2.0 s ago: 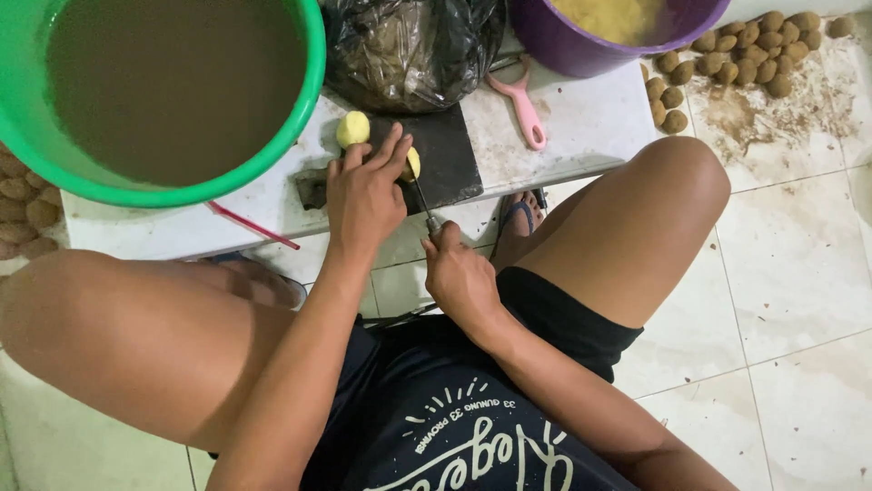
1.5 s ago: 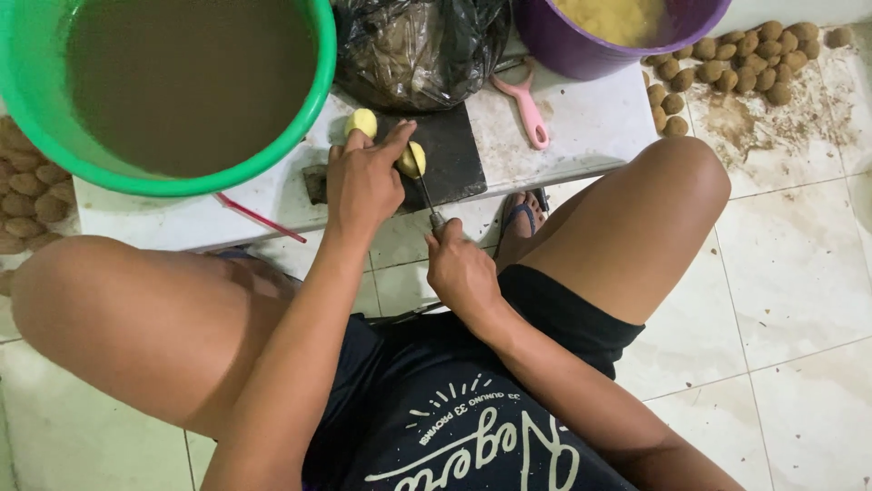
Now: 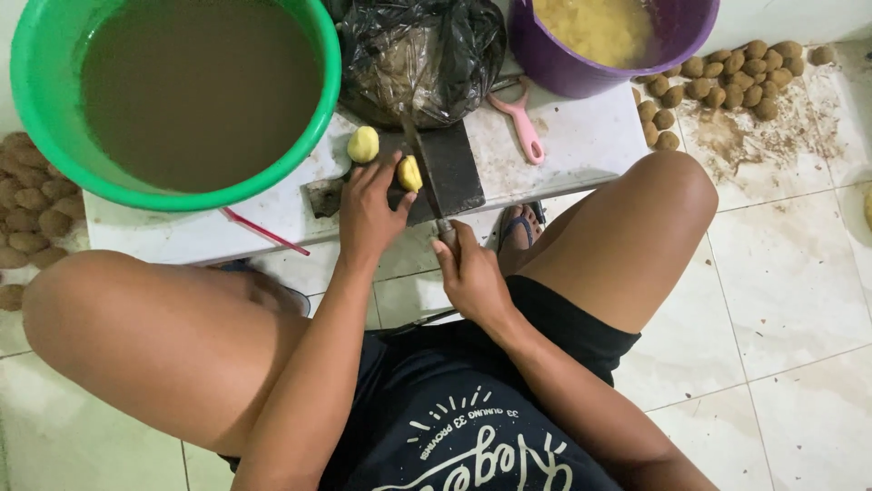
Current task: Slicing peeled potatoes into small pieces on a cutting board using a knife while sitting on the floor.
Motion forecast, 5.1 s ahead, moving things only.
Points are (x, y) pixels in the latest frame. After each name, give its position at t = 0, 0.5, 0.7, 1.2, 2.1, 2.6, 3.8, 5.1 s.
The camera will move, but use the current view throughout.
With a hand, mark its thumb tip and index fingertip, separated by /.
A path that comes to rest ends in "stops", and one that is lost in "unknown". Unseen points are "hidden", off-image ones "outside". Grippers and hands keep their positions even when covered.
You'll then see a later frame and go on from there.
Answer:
kitchen knife: (429, 185) (478, 181) (477, 182) (475, 186) (474, 186) (474, 188) (455, 231) (462, 232)
peeled potato piece: (409, 173) (418, 165) (407, 144) (414, 152) (415, 159) (429, 172) stops
left hand: (412, 196)/(398, 155) (421, 182)/(424, 151) (407, 158)/(409, 126) (416, 165)/(415, 124) (417, 175)/(410, 158) (424, 185)/(424, 172) (414, 188)/(418, 181) (421, 181)/(421, 178)
right hand: (436, 241)/(448, 226) (477, 229)/(483, 217) (476, 229)/(480, 218) (475, 228)/(479, 221) (477, 232)/(479, 223) (480, 233)/(485, 223) (460, 272)/(476, 250) (479, 285)/(493, 268)

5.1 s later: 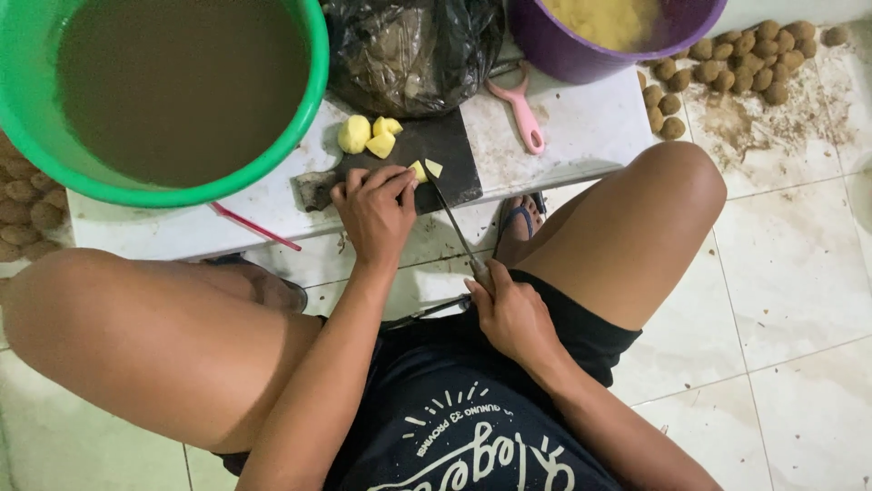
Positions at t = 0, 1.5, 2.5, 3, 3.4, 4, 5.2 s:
kitchen knife: (458, 229) (450, 231) (448, 226) (453, 222) (446, 228) (439, 217) (482, 216)
left hand: (415, 177)/(415, 174) (407, 184)/(409, 176) (412, 178)/(413, 175) (410, 180)/(413, 175) (407, 183)/(409, 176) (406, 181)/(409, 175) (432, 189)/(440, 166)
right hand: (474, 285)/(489, 267) (454, 278)/(470, 253) (459, 266)/(472, 251) (466, 275)/(480, 256) (457, 278)/(471, 255) (451, 263)/(462, 241) (500, 264)/(507, 228)

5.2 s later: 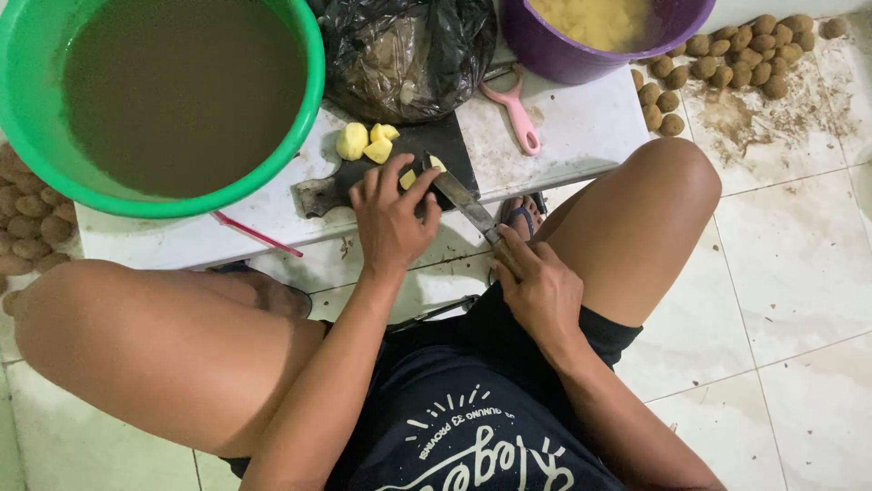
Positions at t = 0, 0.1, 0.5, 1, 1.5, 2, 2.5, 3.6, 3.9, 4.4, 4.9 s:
kitchen knife: (480, 218) (482, 218) (481, 218) (440, 235) (441, 233) (442, 231) (444, 234) (449, 232) (445, 230) (443, 237) (439, 228)
left hand: (429, 193)/(437, 171) (439, 194)/(441, 172) (407, 180)/(401, 152) (399, 187)/(400, 183) stops
right hand: (499, 266)/(505, 230) (503, 271)/(506, 233) (496, 273)/(508, 241) (452, 279)/(461, 256) (453, 278)/(464, 254) (451, 270)/(463, 246) (456, 285)/(469, 261) (463, 284)/(475, 262) (462, 284)/(470, 266) (462, 286)/(473, 256) (452, 271)/(465, 247)

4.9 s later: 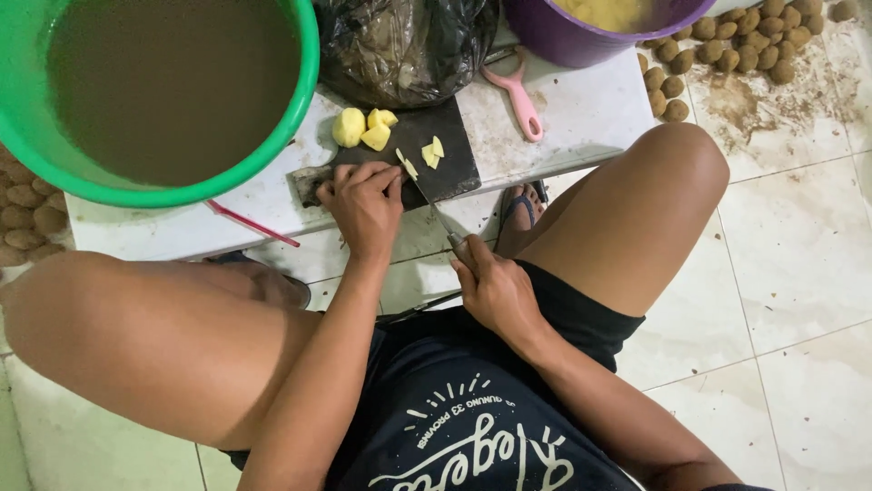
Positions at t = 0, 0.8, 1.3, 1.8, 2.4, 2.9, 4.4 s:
right hand: (455, 262)/(467, 238) (466, 275)/(474, 252) (466, 275)/(476, 248) (464, 260)/(474, 236) (472, 268)/(483, 241) stops

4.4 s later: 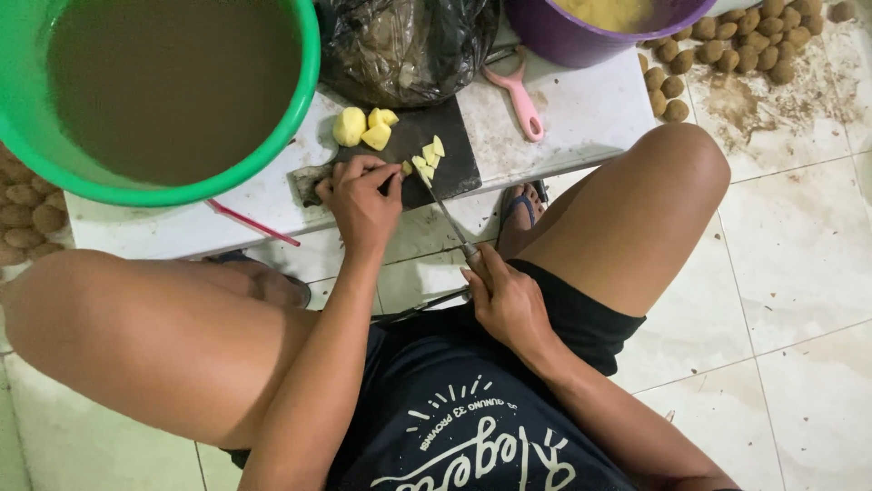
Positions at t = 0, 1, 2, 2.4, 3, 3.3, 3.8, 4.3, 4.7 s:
kitchen knife: (450, 221) (439, 219) (438, 219) (451, 225) (453, 211) (467, 204) (500, 201) (509, 192) (472, 202)
left hand: (397, 174)/(399, 170) (394, 174)/(395, 172) (394, 176)/(393, 170) (394, 174)/(395, 173) (382, 175)/(394, 164) (387, 171)/(406, 154) (471, 173)/(461, 154) (402, 158)/(384, 125) (394, 153)/(382, 141)
right hand: (467, 272)/(477, 246) (456, 268)/(468, 241) (454, 264)/(466, 237) (472, 276)/(483, 247) (470, 260)/(482, 235) (484, 253)/(495, 221) (532, 259)/(531, 221) (529, 249)/(538, 210) (497, 260)/(506, 226)

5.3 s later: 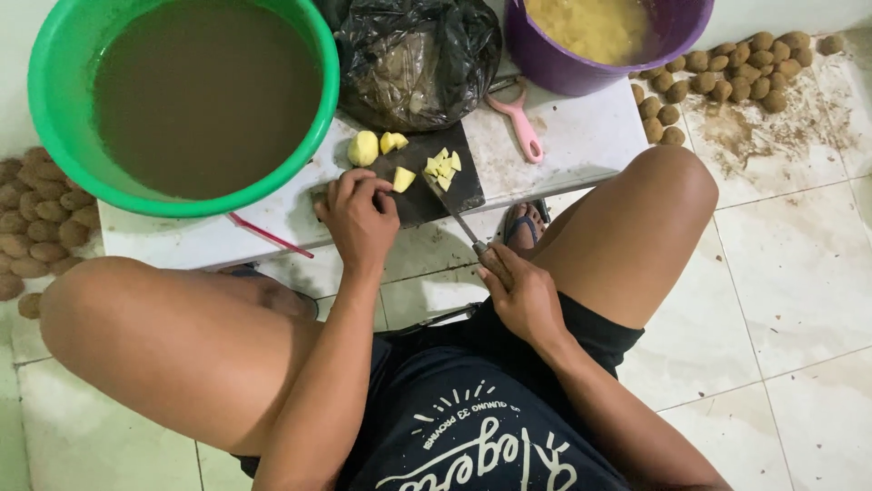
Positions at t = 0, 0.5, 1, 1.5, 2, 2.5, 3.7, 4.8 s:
kitchen knife: (461, 222) (452, 228) (448, 229) (444, 234) (445, 236) (440, 225) (446, 241) (443, 232)
left hand: (381, 192)/(389, 192) (395, 185)/(399, 180) (402, 189)/(402, 180) (399, 190)/(400, 180) (401, 190)/(405, 178) (404, 190)/(405, 181) (399, 195)/(400, 185) (402, 188)/(403, 178)
right hand: (479, 274)/(490, 245) (468, 271)/(479, 251) (464, 270)/(473, 249) (461, 279)/(468, 255) (462, 285)/(468, 264) (451, 260)/(459, 240) (461, 284)/(474, 259) (458, 275)/(465, 254)

